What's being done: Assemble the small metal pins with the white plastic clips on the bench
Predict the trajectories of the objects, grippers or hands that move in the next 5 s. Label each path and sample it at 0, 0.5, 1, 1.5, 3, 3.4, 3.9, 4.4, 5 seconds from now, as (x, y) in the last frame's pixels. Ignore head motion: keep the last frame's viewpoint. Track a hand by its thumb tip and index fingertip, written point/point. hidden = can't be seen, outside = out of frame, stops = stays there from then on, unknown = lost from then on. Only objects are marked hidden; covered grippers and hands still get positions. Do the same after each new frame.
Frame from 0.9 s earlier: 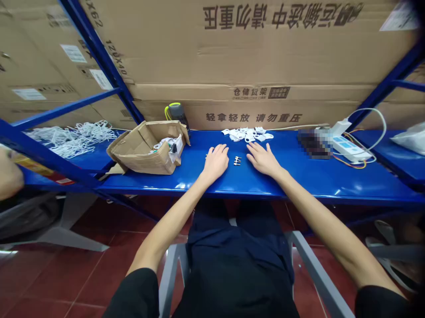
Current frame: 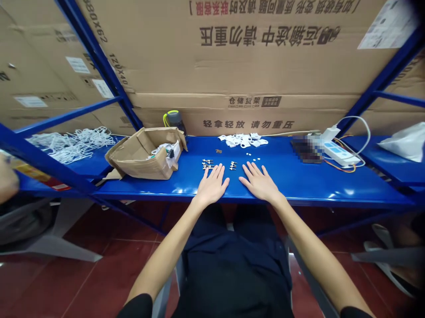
tiny white plastic clip: hidden hidden hidden hidden hidden hidden (244, 161) (243, 161) (238, 154)
left hand: (228, 178)/(226, 166) (227, 175)/(224, 165) (210, 158)/(213, 141) (214, 151)/(216, 149) (231, 155)/(231, 157) (232, 156)/(232, 155) (230, 154)/(229, 156) (232, 154)/(232, 156) (233, 153)/(234, 155)
right hand: (239, 177)/(243, 165) (236, 175)/(243, 160) (207, 173)/(206, 159) (255, 158)/(253, 156) (234, 156)/(233, 158) (237, 155)/(236, 156) (244, 157)/(243, 158) (243, 160)/(242, 161) (237, 153)/(237, 152)

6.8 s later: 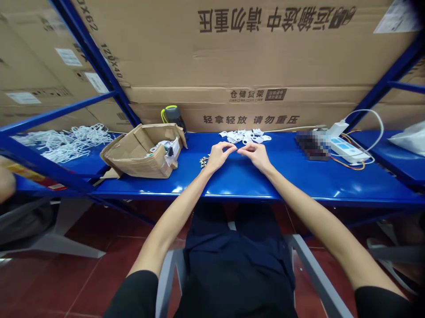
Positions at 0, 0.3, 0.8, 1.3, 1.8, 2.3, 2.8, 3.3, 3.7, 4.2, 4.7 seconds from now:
small brass pin: (237, 149) (236, 148) (238, 148) (238, 148) (238, 150) (236, 147) (236, 146) (237, 148) (238, 151) (237, 151) (235, 160)
tiny white plastic clip: hidden hidden hidden (239, 148) hidden hidden hidden (238, 148) (237, 152) (235, 156) (234, 160)
left hand: (236, 148)/(237, 150) (236, 146)/(236, 147) (237, 149)/(237, 151) (236, 148)/(236, 149) (237, 150)/(238, 151) (237, 146)/(236, 150) (236, 145)/(236, 148) (238, 148)/(238, 150) (238, 150)/(239, 153) (236, 151)/(238, 152) (227, 152)/(233, 152)
right hand: (236, 151)/(240, 152) (235, 150)/(239, 149) (238, 148)/(240, 145) (238, 148)/(239, 146) (238, 148)/(241, 148) (236, 148)/(237, 147) (238, 146)/(240, 145) (238, 149)/(242, 149) (236, 152)/(238, 153) (236, 150)/(237, 153) (235, 161)/(236, 162)

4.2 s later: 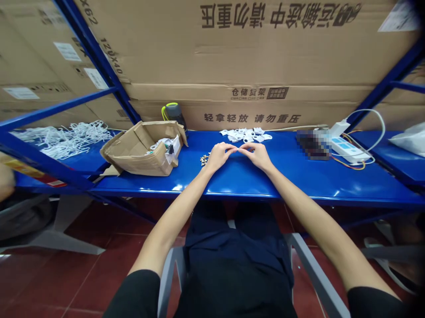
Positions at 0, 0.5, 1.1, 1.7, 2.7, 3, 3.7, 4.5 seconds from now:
small brass pin: (238, 149) (236, 159) (234, 163) stops
small brass pin: hidden hidden (222, 147) (226, 150) (235, 154) (235, 155) (237, 150) (238, 149)
tiny white plastic clip: (236, 155) (235, 159) (232, 163) stops
tiny white plastic clip: hidden hidden hidden (250, 149) (237, 155) (237, 155) (241, 150) (239, 149)
left hand: (237, 150)/(239, 150) (228, 150)/(233, 150) (218, 149)/(221, 147) (222, 150)/(225, 150) (234, 154)/(235, 155) (234, 155)/(235, 155) (234, 150)/(234, 152) (235, 147)/(235, 150)
right hand: (237, 148)/(238, 151) (236, 159)/(237, 160) (235, 164)/(235, 165) (254, 147)/(251, 148) (237, 155)/(236, 157) (237, 154)/(236, 157) (242, 152)/(239, 151) (238, 151)/(239, 149)

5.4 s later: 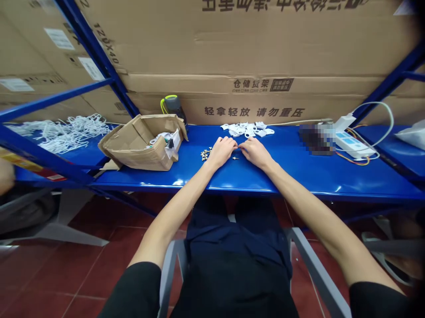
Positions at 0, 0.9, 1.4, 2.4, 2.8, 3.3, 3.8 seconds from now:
small brass pin: (238, 147) (238, 146) (239, 146) (239, 146) (237, 148) (235, 155) (235, 155)
tiny white plastic clip: (238, 147) (239, 146) (239, 146) (239, 146) (236, 148) (234, 155) (234, 155)
left hand: (237, 146)/(235, 147) (236, 146)/(236, 147) (236, 146)/(236, 148) (237, 144)/(238, 147) (234, 147)/(238, 148) (223, 143)/(231, 143) (218, 143)/(223, 140)
right hand: (241, 148)/(238, 149) (242, 148)/(237, 147) (241, 148)/(238, 145) (238, 146)/(239, 148) (239, 149)/(238, 150) (235, 154)/(235, 156) (236, 154)/(236, 156)

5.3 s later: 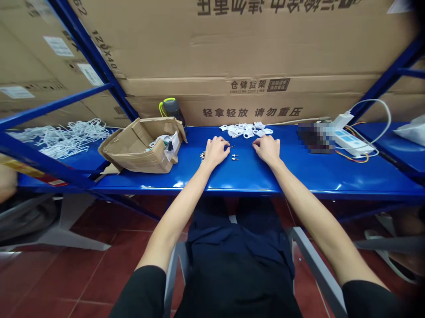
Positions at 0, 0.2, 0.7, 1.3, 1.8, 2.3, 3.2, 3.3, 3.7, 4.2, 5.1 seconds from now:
small brass pin: (230, 146) (231, 147) (237, 146) (239, 142) (239, 142) (238, 142) (239, 141) (239, 141) (240, 142) (238, 142) (236, 147)
tiny white plastic clip: hidden (250, 145) (241, 145) (240, 143) (240, 143) (240, 144) (239, 144) (239, 144) (240, 143) (238, 143) (236, 147)
left hand: (228, 147)/(230, 148) (230, 147)/(230, 149) (236, 145)/(235, 147) (238, 142)/(237, 143) (238, 142)/(237, 142) (238, 142)/(236, 143) (237, 140)/(237, 142) (237, 141)/(237, 143) (237, 142)/(238, 144) (237, 141)/(236, 143) (234, 146)/(233, 148)
right hand: (254, 142)/(253, 147) (250, 143)/(249, 147) (240, 144)/(239, 146) (241, 139)/(242, 142) (241, 139)/(243, 141) (241, 141)/(243, 143) (241, 140)/(242, 142) (240, 140)/(241, 143) (240, 141)/(241, 143) (238, 143)/(237, 144) (239, 149)/(238, 149)

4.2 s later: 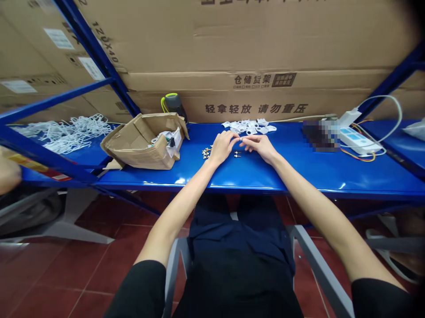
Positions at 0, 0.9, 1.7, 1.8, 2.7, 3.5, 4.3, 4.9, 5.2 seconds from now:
small brass pin: (240, 139) (239, 144) (237, 149) stops
tiny white plastic clip: (241, 140) (239, 144) (237, 149) stops
left hand: (239, 138)/(239, 140) (236, 143)/(236, 145) (235, 148)/(235, 149) (235, 147)/(234, 149) (224, 142)/(229, 142) (227, 141)/(228, 144) (234, 138)/(235, 139) stops
right hand: (241, 140)/(240, 141) (241, 146)/(241, 146) (241, 149)/(238, 150) (241, 149)/(238, 150) (250, 143)/(244, 144) (240, 150)/(238, 150) (262, 146)/(264, 144) (261, 146)/(256, 142) (259, 146)/(256, 145)

